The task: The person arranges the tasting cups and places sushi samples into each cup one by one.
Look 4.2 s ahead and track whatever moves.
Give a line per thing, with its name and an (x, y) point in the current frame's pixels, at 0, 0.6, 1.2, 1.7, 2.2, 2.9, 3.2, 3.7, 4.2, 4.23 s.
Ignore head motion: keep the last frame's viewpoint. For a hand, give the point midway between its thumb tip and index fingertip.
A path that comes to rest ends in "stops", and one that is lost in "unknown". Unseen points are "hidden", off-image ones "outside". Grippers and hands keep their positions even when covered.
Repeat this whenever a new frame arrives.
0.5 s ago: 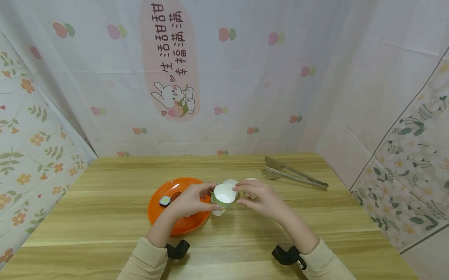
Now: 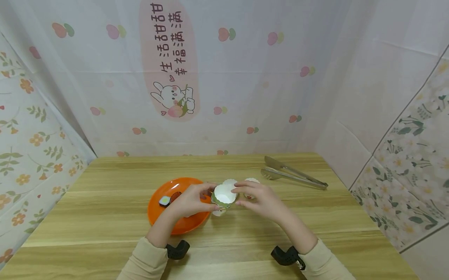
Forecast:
green paper cup: (224, 196) (225, 196) (225, 196) (225, 195) (226, 195) (228, 193) (228, 192) (232, 188) (241, 184) (242, 184)
right hand: (236, 200) (236, 202) (237, 204) (237, 202) (238, 202) (240, 200) (241, 200) (245, 195) (253, 191) (254, 191)

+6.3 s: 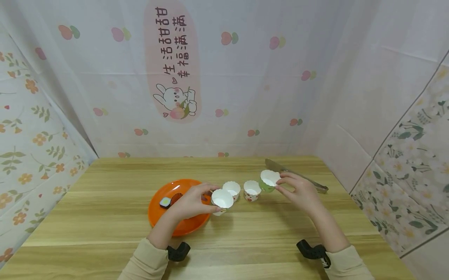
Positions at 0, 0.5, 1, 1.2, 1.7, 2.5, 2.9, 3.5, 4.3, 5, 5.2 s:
green paper cup: (269, 180) (272, 180) (274, 182) (274, 183) (273, 186) (273, 191) stops
right hand: (280, 187) (283, 187) (284, 188) (283, 189) (283, 191) (282, 196) (281, 197) (282, 195) (281, 190) (275, 188) (274, 189)

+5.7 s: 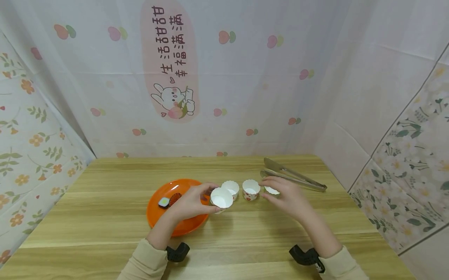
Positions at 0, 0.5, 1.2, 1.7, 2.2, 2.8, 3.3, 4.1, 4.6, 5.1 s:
cream paper cup with yellow pattern: (219, 209) (220, 211) (221, 212) (222, 213) (223, 214) stops
right hand: (262, 191) (256, 197) (245, 207) (241, 211) (237, 216) stops

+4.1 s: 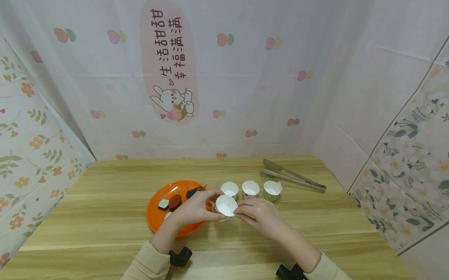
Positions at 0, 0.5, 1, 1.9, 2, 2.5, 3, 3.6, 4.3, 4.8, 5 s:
white paper cup with pink pattern: (226, 206) (225, 206) (226, 206) (227, 205) (227, 205) (229, 203) (232, 199) (236, 195) (238, 198) (234, 206) (233, 207)
cream paper cup with yellow pattern: (224, 217) (223, 217) (225, 217) (225, 217) (225, 217) (224, 214) (218, 206) (214, 202) stops
left hand: (228, 208) (228, 207) (228, 207) (228, 207) (228, 207) (228, 207) (224, 204) (217, 202) (215, 201) stops
right hand: (238, 217) (238, 216) (238, 215) (239, 212) (239, 211) (241, 209) (245, 205) (248, 201) (249, 203) (246, 211) (245, 213)

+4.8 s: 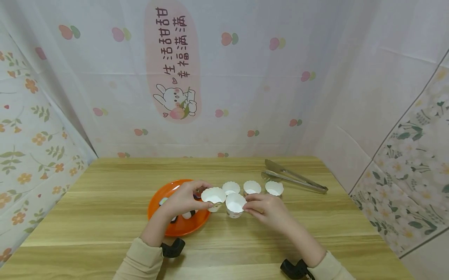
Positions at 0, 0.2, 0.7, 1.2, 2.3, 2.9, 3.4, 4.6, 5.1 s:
white paper cup with pink pattern: (236, 205) (235, 207) (233, 213) (234, 214) stops
cream paper cup with yellow pattern: (213, 199) (213, 199) (214, 199) (215, 200) (217, 202) (217, 203) (219, 202) (224, 205) (225, 208)
left hand: (216, 200) (216, 200) (216, 200) (217, 200) (219, 202) (220, 203) (222, 203) (226, 207) (228, 208)
right hand: (247, 212) (246, 213) (245, 217) (245, 218) (243, 219) (243, 213) (241, 211) (238, 215) (238, 216)

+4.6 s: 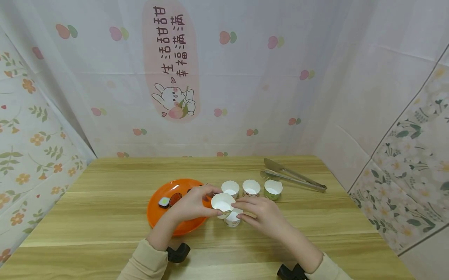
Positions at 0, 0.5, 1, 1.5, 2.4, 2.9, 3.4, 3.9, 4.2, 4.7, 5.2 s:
cream paper cup with yellow pattern: (223, 205) (224, 207) (226, 207) (226, 207) (235, 202) (244, 201) (249, 201) (257, 205) (256, 207) stops
left hand: (225, 206) (227, 207) (229, 208) (229, 208) (216, 196) (203, 185) (184, 187) (169, 192) (160, 194) (152, 194) (151, 198)
right hand: (237, 214) (237, 215) (237, 215) (238, 214) (246, 209) (255, 207) (259, 208) (268, 212) (267, 214) stops

